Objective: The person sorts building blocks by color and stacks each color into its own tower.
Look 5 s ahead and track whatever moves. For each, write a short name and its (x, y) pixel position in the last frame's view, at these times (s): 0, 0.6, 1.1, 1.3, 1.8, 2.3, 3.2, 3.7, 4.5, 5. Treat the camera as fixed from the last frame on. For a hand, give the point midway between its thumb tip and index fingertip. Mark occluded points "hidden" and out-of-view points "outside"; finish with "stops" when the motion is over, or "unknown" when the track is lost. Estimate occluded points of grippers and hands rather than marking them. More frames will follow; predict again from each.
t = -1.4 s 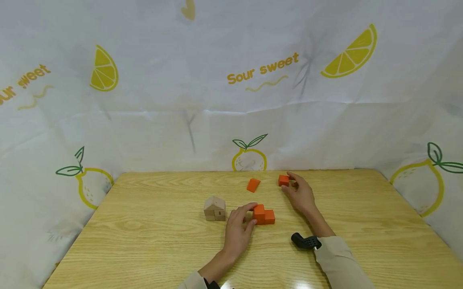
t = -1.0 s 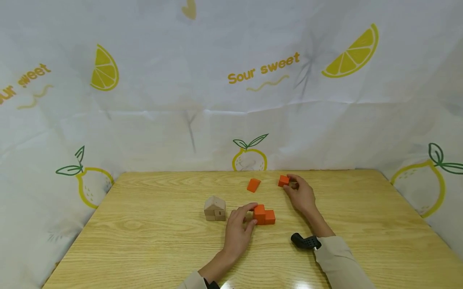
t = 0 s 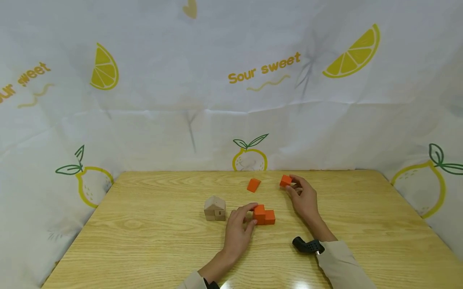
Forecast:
orange cube block: (286, 181) (284, 187) (281, 193) (280, 196) (275, 204) (272, 209) stops
right hand: (294, 182) (293, 187) (291, 194) (290, 197) (285, 205) (282, 210) stops

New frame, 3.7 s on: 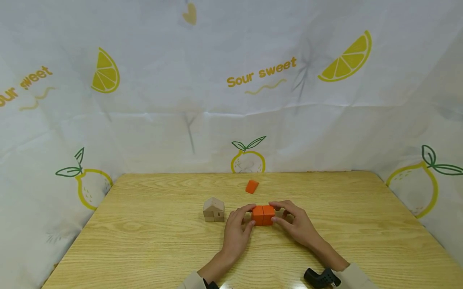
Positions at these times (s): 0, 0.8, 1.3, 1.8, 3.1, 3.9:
right hand: (277, 213) (277, 213) (279, 210) (284, 199) (263, 190) (258, 189)

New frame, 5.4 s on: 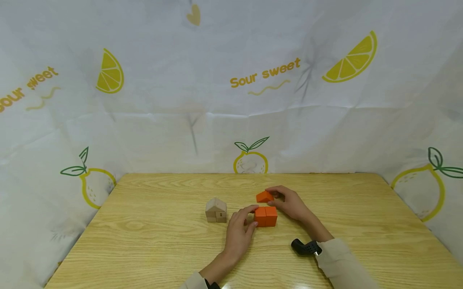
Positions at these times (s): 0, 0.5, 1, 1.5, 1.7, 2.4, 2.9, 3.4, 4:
orange triangular roof block: (265, 197) (267, 197) (273, 195) (275, 196) (273, 198) (265, 209) stops
right hand: (272, 197) (276, 198) (283, 197) (286, 199) (284, 201) (275, 211) stops

